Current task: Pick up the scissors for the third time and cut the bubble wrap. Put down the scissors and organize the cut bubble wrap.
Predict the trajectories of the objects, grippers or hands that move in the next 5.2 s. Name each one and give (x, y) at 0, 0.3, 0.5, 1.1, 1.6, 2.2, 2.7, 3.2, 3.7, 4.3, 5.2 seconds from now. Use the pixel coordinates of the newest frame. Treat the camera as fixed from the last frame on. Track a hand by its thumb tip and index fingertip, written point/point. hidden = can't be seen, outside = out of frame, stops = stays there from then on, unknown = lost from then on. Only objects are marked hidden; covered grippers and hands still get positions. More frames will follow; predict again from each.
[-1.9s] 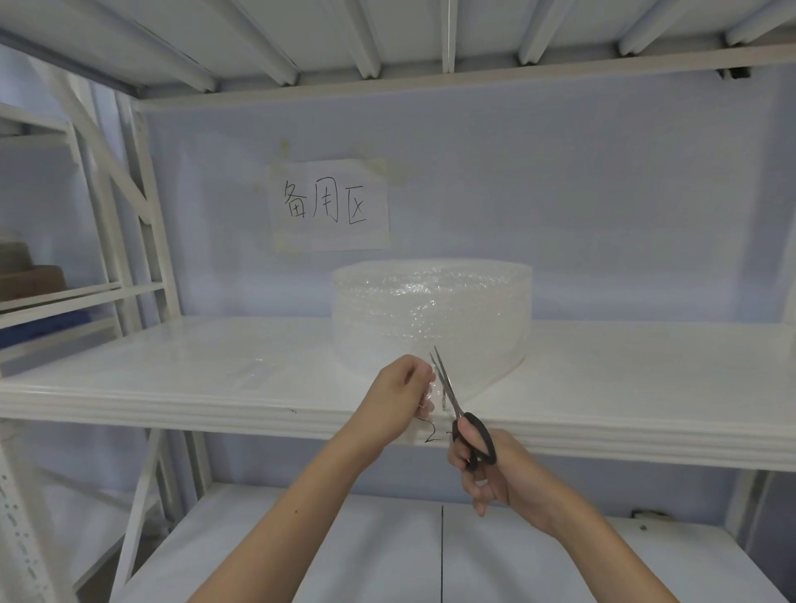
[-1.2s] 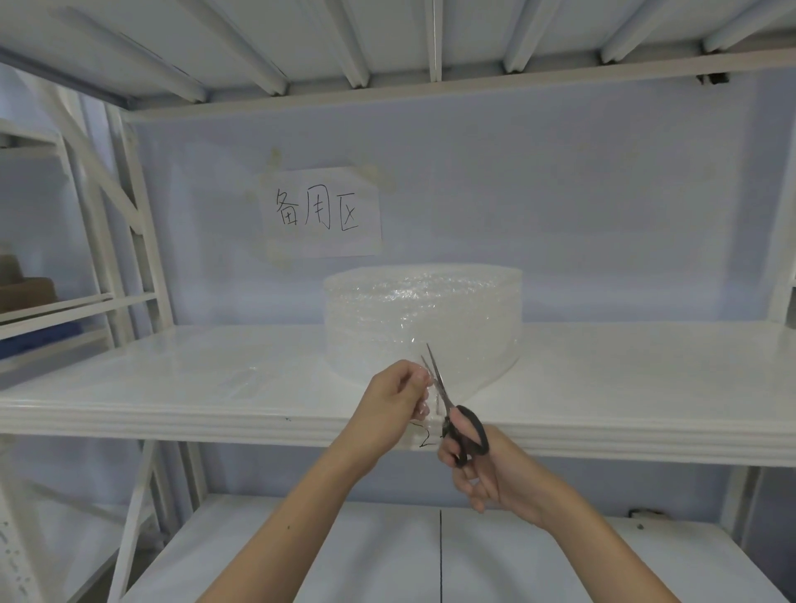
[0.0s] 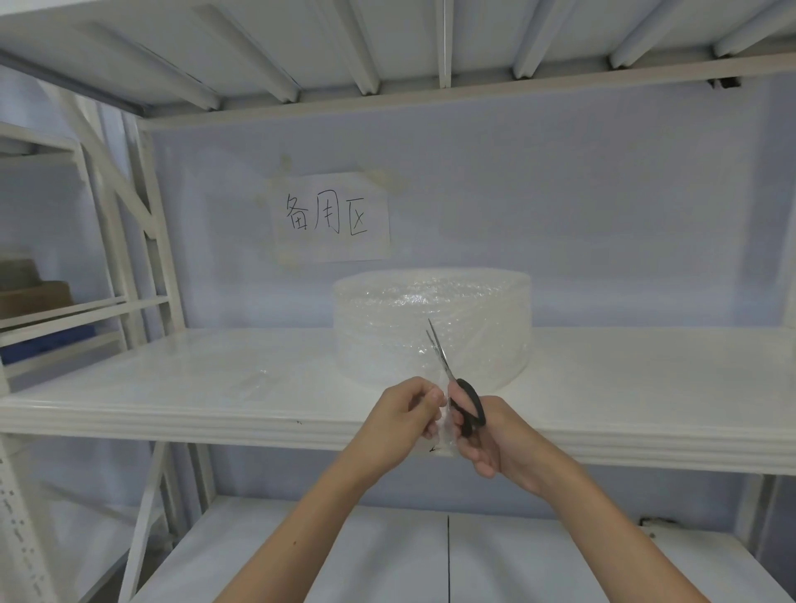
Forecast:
black-handled scissors: (454, 382) (455, 373) (451, 370) (450, 360) (508, 320) (620, 389) (533, 387) stops
small clear bubble wrap piece: (442, 420) (442, 425) (440, 423) (439, 431) (422, 425) (377, 415) (355, 414) (350, 412) (333, 408) (314, 410) (341, 404)
left hand: (438, 392)/(445, 409) (436, 396)/(441, 413) (431, 393)/(438, 411) (433, 404)/(438, 422) (416, 413)/(425, 429) (375, 401)/(386, 415) (357, 397)/(367, 405) (346, 385)/(344, 381) (324, 387)/(343, 377) (310, 378)/(323, 375) (327, 386)/(336, 375)
right hand: (444, 384)/(454, 423) (441, 375)/(455, 416) (437, 373)/(452, 411) (442, 361)/(454, 404) (489, 323)/(465, 346) (574, 375)/(584, 407) (537, 361)/(544, 371) (350, 384)/(347, 391) (335, 387)/(337, 379) (321, 391)/(322, 388) (345, 382)/(335, 377)

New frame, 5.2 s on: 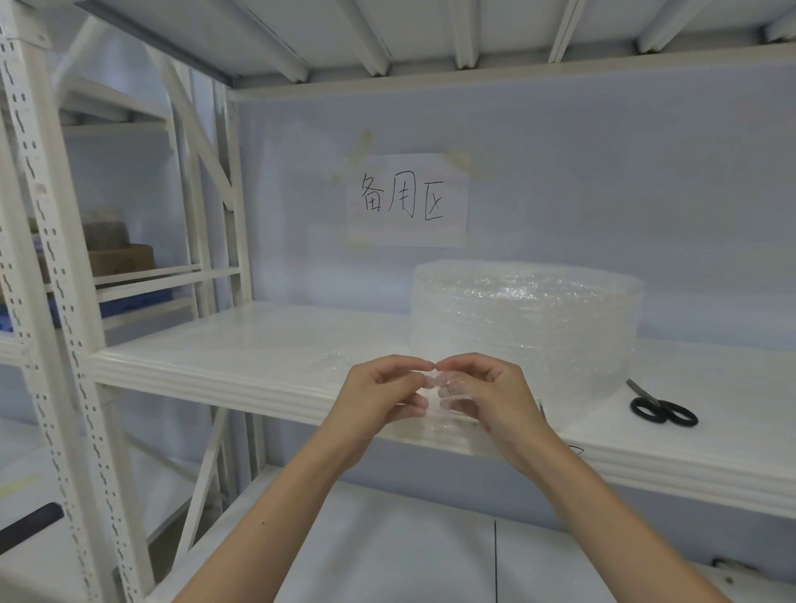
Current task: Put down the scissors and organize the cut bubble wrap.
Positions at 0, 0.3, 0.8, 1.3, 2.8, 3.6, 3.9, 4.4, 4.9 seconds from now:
small clear bubble wrap piece: (438, 400) (444, 402) (442, 406) (422, 391) (337, 362) (334, 362) (331, 362) (332, 363) (340, 365)
left hand: (422, 379)/(434, 368) (428, 380)/(440, 370) (437, 379)/(442, 370) (419, 384)/(417, 370) (295, 336)/(307, 341) (299, 343)/(310, 358) (297, 341)/(308, 357) (296, 341)/(308, 355) (304, 343)/(314, 353)
right hand: (442, 377)/(435, 370) (446, 378)/(438, 372) (448, 382)/(440, 372) (430, 365)/(425, 370) (367, 353)/(371, 339) (367, 353)/(359, 362) (347, 363)/(349, 348) (352, 367)/(351, 348) (377, 351)/(382, 369)

